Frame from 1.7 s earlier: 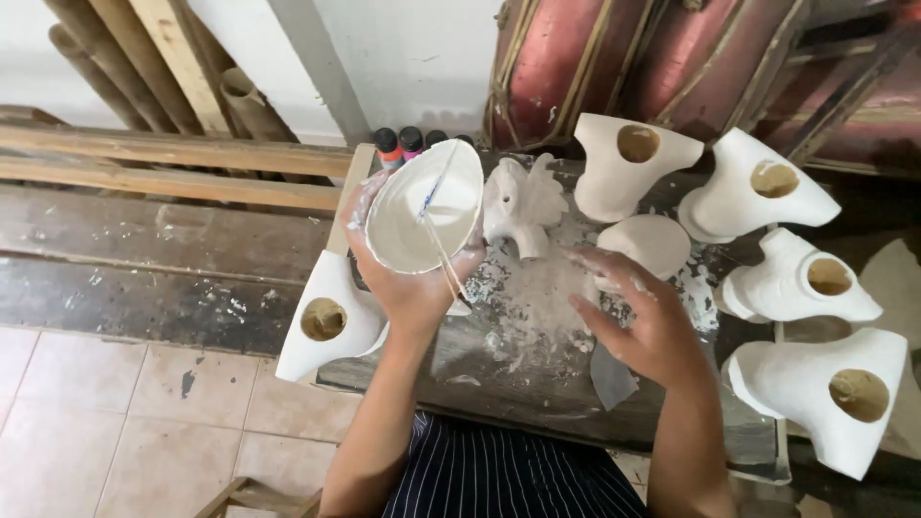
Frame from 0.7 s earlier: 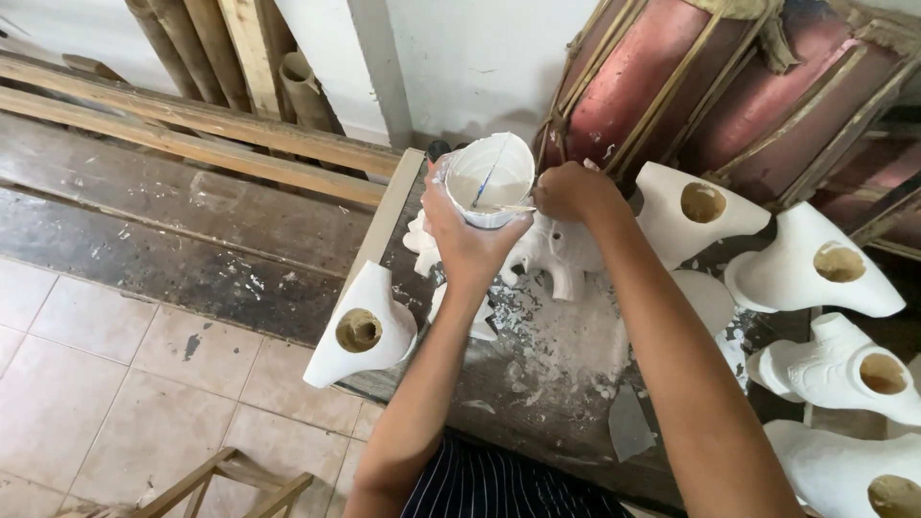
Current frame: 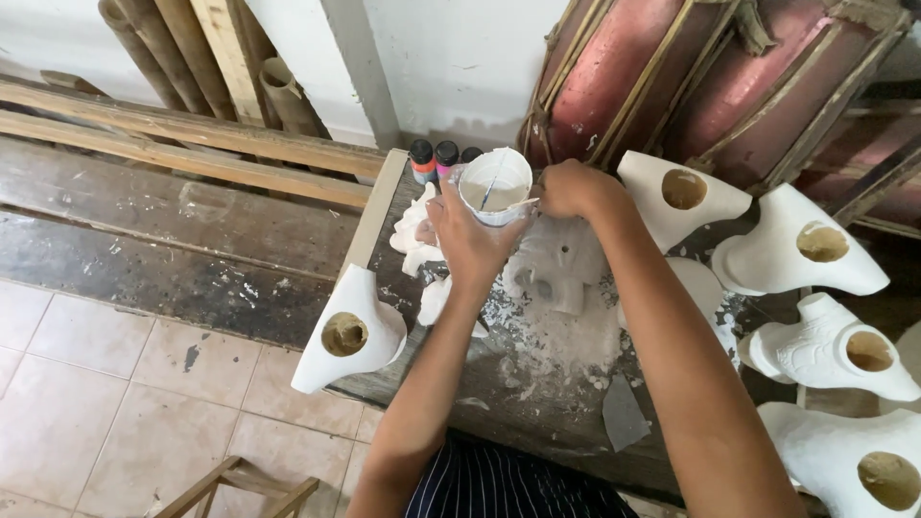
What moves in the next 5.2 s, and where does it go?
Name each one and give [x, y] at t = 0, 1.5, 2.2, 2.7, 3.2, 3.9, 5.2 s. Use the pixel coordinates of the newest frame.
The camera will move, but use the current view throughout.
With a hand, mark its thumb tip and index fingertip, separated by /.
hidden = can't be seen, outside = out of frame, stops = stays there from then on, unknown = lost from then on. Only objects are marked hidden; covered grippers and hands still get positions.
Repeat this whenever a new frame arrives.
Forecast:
white puppet torso: [796, 248] [796, 248] [796, 248] [796, 248] [784, 247] [879, 216] [603, 337]
large white carved puppet head: [551, 265] [572, 241] stops
left hand: [530, 215]/[458, 180] [572, 344]/[571, 328] [568, 345]/[557, 325] [558, 357]/[553, 333] [561, 372]/[561, 343] [560, 392]/[561, 350] [598, 460]/[602, 392]
right hand: [541, 199]/[549, 205] [646, 369]/[636, 353] [796, 407]/[722, 388] [853, 352]/[907, 299] [777, 295]/[834, 216] [865, 273]/outside [646, 419]/[685, 294]

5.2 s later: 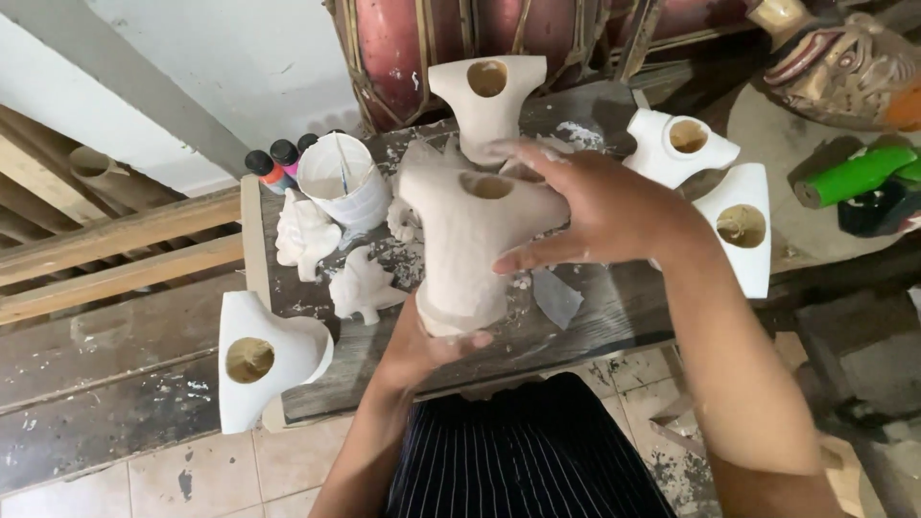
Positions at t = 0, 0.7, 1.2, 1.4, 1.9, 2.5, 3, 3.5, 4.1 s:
white puppet torso: [472, 237] [420, 334] [384, 288] [398, 266] [412, 247] [426, 195] [443, 182] [429, 175] [432, 174]
gray sandpaper piece: [555, 298] [555, 298] [554, 290] [554, 286] [553, 277] [523, 261] [527, 246] [519, 245] [523, 220]
left hand: [499, 336]/[492, 283] [486, 356]/[455, 327] [442, 325]/[449, 307] [410, 319]/[446, 284] [443, 303]/[451, 260] [453, 242]/[436, 218] [474, 229]/[425, 232] [465, 222]/[428, 205] [474, 224]/[414, 230]
right hand: [495, 275]/[488, 159] [536, 212]/[555, 171] [439, 244]/[437, 219] [448, 224]/[457, 230] [567, 234]/[567, 229] [509, 279]/[506, 260] [521, 252]/[507, 238] [528, 251]/[507, 237] [519, 232]/[506, 211]

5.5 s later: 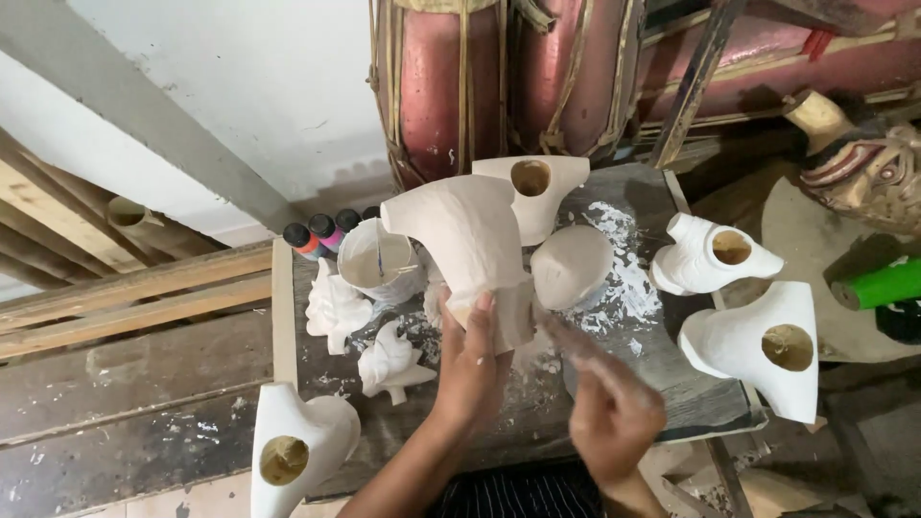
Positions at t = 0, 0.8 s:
left hand: [483, 295]/[479, 280] [494, 299]/[436, 286]
right hand: [579, 359]/[565, 347] [539, 344]/[532, 326]

